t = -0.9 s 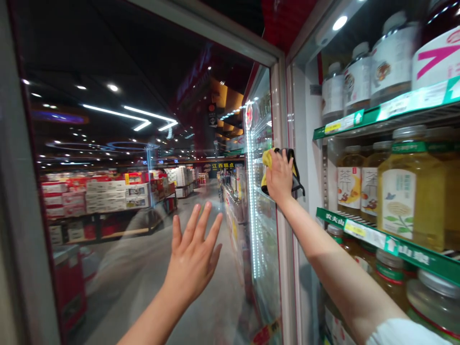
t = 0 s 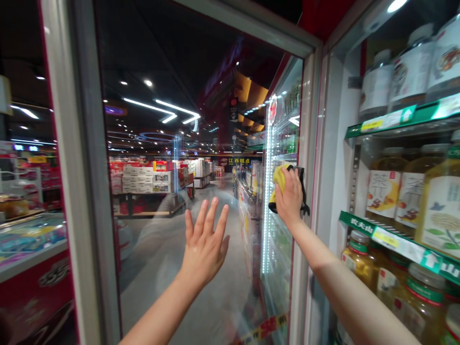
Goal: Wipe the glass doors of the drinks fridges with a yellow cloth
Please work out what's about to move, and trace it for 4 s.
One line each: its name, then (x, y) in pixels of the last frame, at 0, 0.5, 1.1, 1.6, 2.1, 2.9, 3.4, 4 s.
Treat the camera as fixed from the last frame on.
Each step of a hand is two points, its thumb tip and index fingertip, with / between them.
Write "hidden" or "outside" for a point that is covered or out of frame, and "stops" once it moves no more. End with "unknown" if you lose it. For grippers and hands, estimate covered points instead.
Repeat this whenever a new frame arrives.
yellow and dark grey cloth: (286, 187) (269, 185) (239, 197) (233, 207) (214, 208) (192, 198) (148, 196) (159, 219)
glass fridge door: (208, 216) (209, 219) (213, 219) (219, 220) (224, 219) (219, 224) (214, 227) (214, 225)
left hand: (229, 235)/(229, 208) (224, 240)/(224, 211) (213, 244)/(212, 213) (210, 239)/(211, 211) (178, 249)/(186, 225) (152, 256)/(167, 236) (140, 263)/(155, 241) (139, 264)/(141, 240)
right hand: (275, 190)/(277, 173) (268, 188)/(260, 172) (234, 204)/(226, 186) (233, 212)/(220, 197) (212, 213)/(200, 201) (187, 205)/(178, 190) (143, 202)/(128, 197) (146, 232)/(137, 225)

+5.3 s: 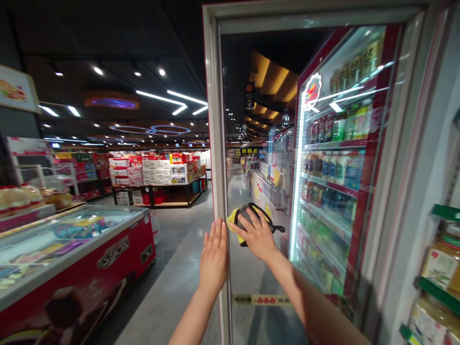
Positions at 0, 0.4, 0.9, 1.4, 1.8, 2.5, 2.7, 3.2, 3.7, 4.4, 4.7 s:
yellow and dark grey cloth: (249, 222) (272, 216) (301, 208) (316, 212) (358, 207) (386, 202) (387, 175) (378, 222) (360, 218) (343, 228) (327, 223)
glass fridge door: (296, 211) (297, 207) (292, 202) (290, 198) (285, 194) (285, 185) (284, 186) (285, 186) (285, 186) (286, 191) (289, 197)
left hand: (219, 248)/(225, 223) (228, 248)/(228, 224) (262, 243)/(261, 211) (270, 239)/(275, 211) (295, 243)/(308, 213) (296, 243)/(303, 213) (295, 243)/(303, 212) (296, 242)/(304, 212) (297, 243)/(302, 213) (293, 243)/(302, 212) (284, 242)/(298, 216)
right hand: (243, 231)/(228, 223) (261, 221)/(257, 205) (282, 215)/(286, 194) (312, 218)/(304, 199) (345, 208)/(354, 190) (377, 209)/(372, 191) (381, 181)/(371, 162) (368, 226)/(361, 210) (357, 222)/(352, 205) (335, 229)/(326, 215) (319, 224)/(314, 210)

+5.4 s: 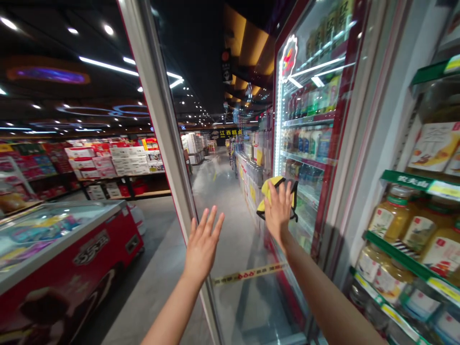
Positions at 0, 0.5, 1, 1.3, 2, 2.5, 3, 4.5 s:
yellow and dark grey cloth: (277, 196) (254, 208) (229, 209) (215, 226) (188, 179) (214, 245) (226, 258) (267, 236)
glass fridge door: (262, 187) (262, 191) (260, 195) (260, 196) (258, 195) (256, 193) (255, 191) (257, 182)
left hand: (210, 236)/(224, 215) (188, 256)/(193, 236) (187, 258)/(193, 237) (185, 258)/(192, 239) (173, 276)/(186, 248) (159, 289)/(168, 258) (187, 271)/(190, 246) (229, 257)/(242, 232)
right hand: (264, 202)/(264, 186) (240, 215)/(239, 199) (223, 218)/(215, 204) (214, 236)/(196, 229) (173, 197)/(162, 186) (210, 252)/(195, 243) (216, 265)/(205, 255) (263, 241)/(257, 225)

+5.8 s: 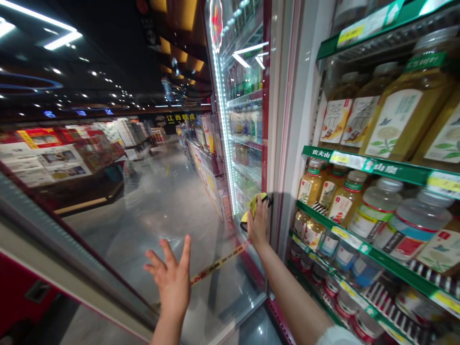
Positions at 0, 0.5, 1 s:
yellow and dark grey cloth: (257, 210) (258, 226) (256, 231)
right hand: (252, 209)/(260, 193) (256, 226)/(261, 211) (254, 231)/(257, 215)

